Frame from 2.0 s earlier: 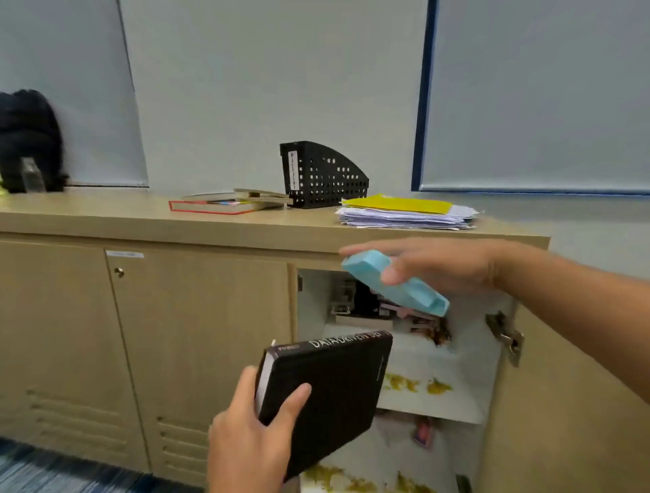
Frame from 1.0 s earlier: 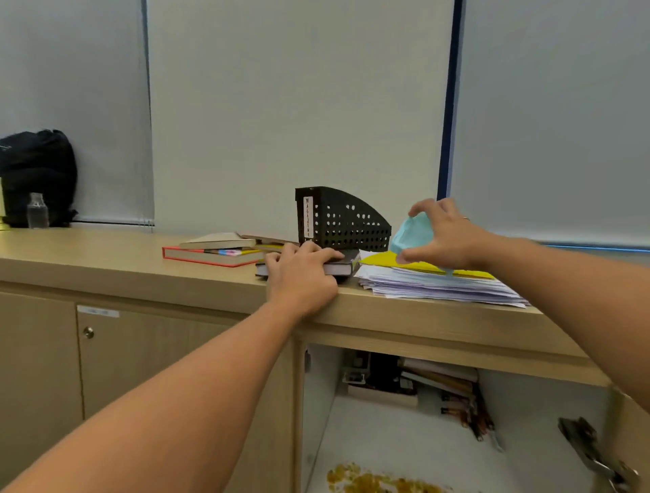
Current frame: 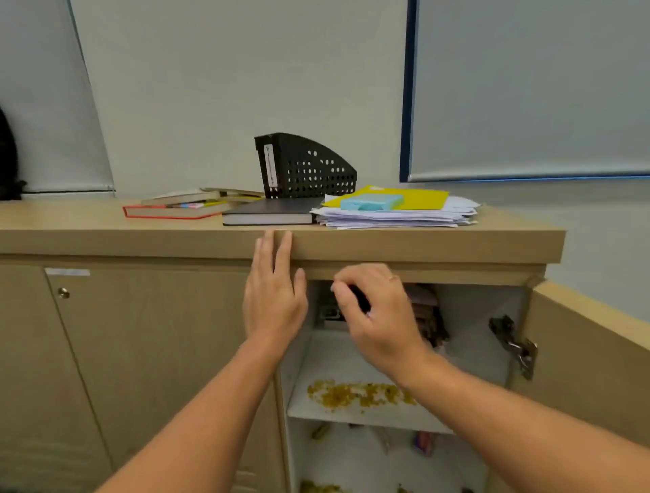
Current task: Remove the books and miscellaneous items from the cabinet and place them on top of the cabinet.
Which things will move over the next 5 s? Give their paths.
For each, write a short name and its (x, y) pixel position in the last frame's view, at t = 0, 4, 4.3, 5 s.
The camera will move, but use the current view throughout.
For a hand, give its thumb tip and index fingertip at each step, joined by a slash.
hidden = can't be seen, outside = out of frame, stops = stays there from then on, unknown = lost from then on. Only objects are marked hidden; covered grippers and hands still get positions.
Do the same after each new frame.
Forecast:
clear plastic box: hidden (334, 305) (337, 315) (306, 426)
thick black patterned paperback: hidden hidden (365, 331) (478, 469)
left hand: (298, 271)/(292, 241) (322, 308)/(323, 290) (321, 320)/(330, 301) (285, 410)/(300, 387)

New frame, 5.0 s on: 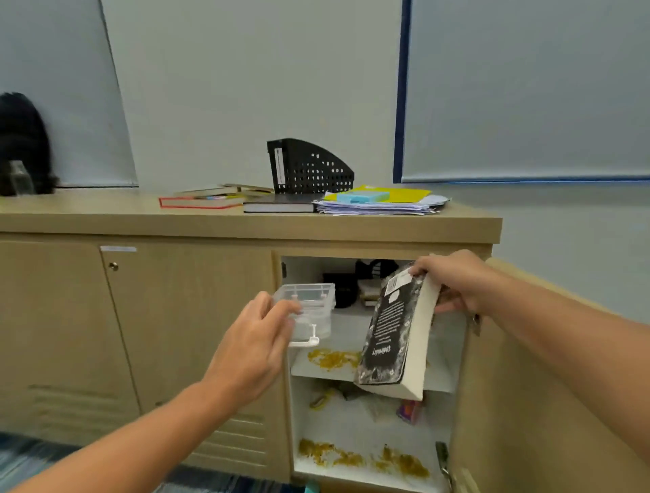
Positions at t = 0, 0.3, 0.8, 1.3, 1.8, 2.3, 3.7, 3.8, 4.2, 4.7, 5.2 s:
clear plastic box: (306, 311) (301, 207) (288, 163) (249, 175) (312, 156) (364, 167) hidden hidden hidden hidden hidden
thick black patterned paperback: (398, 330) (400, 211) (375, 129) (287, 174) (312, 176) stops
red and tan paperback book: (389, 297) (389, 297) (389, 297) (389, 297) (389, 297) (389, 297) (389, 297) (389, 297) (389, 297) (369, 296) (369, 294)
blue hardcover book: (391, 304) (391, 304) (391, 304) (391, 304) (391, 304) (391, 304) (391, 304) (391, 304) (391, 304) (372, 302) (371, 299)
left hand: (293, 317)/(302, 310) (274, 216)/(281, 206) (270, 160)/(277, 155) (237, 170)/(244, 164) (298, 153)/(301, 146) (350, 163)/(356, 157) (352, 338)/(361, 339) (357, 332)/(364, 333) (363, 327)/(355, 318) stops
right hand: (411, 271)/(418, 277) (433, 163)/(440, 166) (428, 122)/(430, 124) (325, 174)/(330, 172) (366, 187)/(368, 181) (377, 190)/(382, 195) (407, 340)/(400, 338) (403, 334)/(401, 326) (390, 322)/(391, 300) (378, 309)/(373, 282) (379, 307)/(373, 285)

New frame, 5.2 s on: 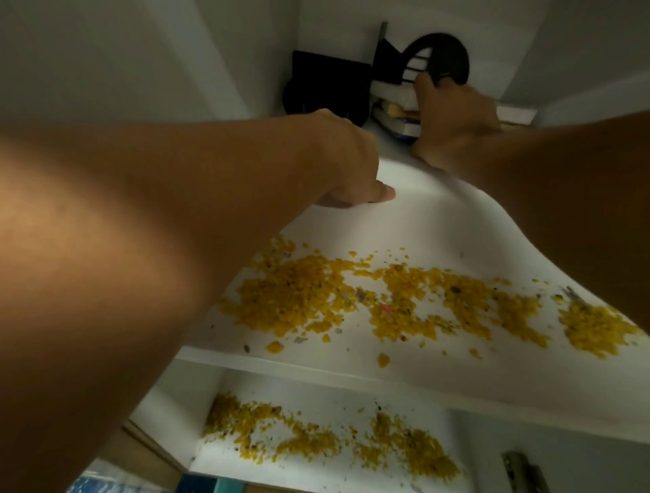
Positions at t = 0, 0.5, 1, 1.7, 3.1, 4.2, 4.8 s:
white paperback book: (442, 104) (439, 103) (421, 31) outside hidden hidden hidden
red and tan paperback book: (398, 112) (391, 109) (403, 48) (399, 86) hidden hidden hidden
blue hardcover book: (398, 127) (393, 125) (407, 76) (416, 141) hidden hidden hidden
left hand: (400, 190)/(369, 166) (400, 189)/(373, 162) (397, 188)/(366, 161) outside/(387, 4) unknown
right hand: (424, 144)/(423, 80) (431, 140)/(413, 74) (431, 94)/(447, 13) (628, 121)/outside unknown

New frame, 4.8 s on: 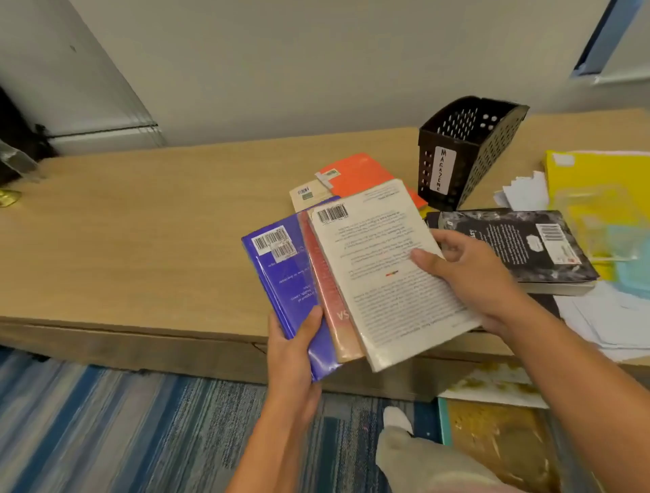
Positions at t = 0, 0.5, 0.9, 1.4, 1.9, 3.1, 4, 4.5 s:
white paperback book: (391, 272) (377, 209) (372, 247) (359, 238) stops
red and tan paperback book: (330, 295) (333, 229) (368, 268) (358, 250) stops
blue hardcover book: (287, 285) (265, 247) (317, 171) (353, 200) (355, 187) stops
left hand: (322, 311)/(305, 292) (257, 256)/(243, 246) (287, 175)/(289, 167) (316, 210)/(315, 194) (440, 319)/(454, 299) (500, 355)/(502, 344) (485, 332)/(493, 329) (484, 331)/(498, 332)
right hand: (415, 253)/(413, 235) (391, 184)/(394, 183) (379, 180)/(383, 182) (403, 199)/(400, 192) (467, 287)/(455, 277) (606, 356)/(610, 338) (593, 363)/(590, 352) (474, 265)/(472, 266)

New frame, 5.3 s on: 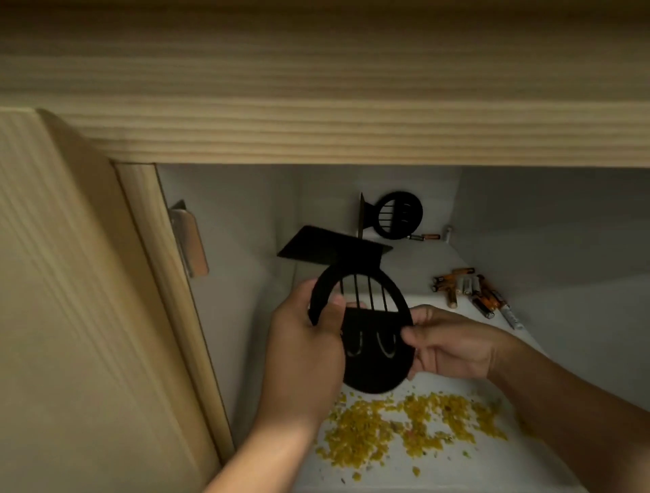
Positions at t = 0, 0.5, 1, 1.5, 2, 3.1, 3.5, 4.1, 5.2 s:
black smiley-face bookend: (357, 315) (342, 319) (322, 324) (324, 344) (342, 347) hidden hidden hidden outside
black smiley-face bookend: (393, 215) (392, 217) (390, 218) (370, 220) (388, 233) outside hidden hidden outside

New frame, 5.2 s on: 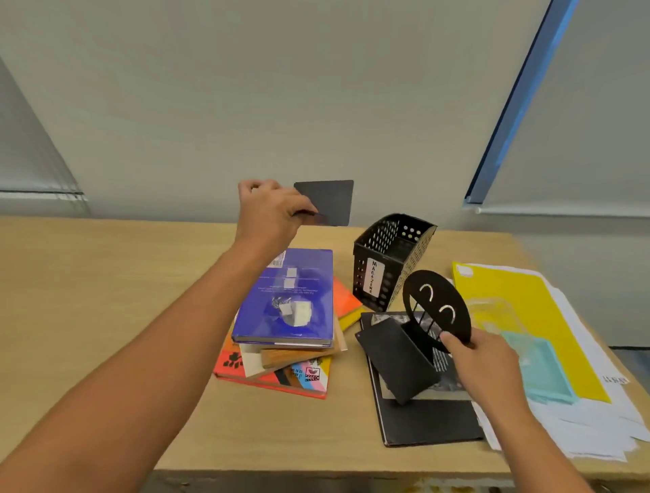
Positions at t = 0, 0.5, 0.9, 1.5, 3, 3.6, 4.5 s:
black smiley-face bookend: (315, 203) (324, 247) (335, 248) (335, 248) (335, 248) (335, 248) hidden
black smiley-face bookend: (427, 327) (433, 334) (422, 288) (439, 332) (385, 260) (382, 265) (382, 265)
black perforated magazine holder: (391, 259) (391, 259) (391, 259) (426, 246) (422, 250) stops
left hand: (317, 213)/(313, 212) (316, 233)/(320, 226) (334, 228)/(349, 211) (390, 268)/(421, 225) (315, 268)/(311, 270) outside outside
right hand: (445, 331)/(446, 341) (440, 332)/(447, 347) (432, 287)/(434, 304) (449, 337)/(448, 338) (395, 272)/(408, 259) outside outside

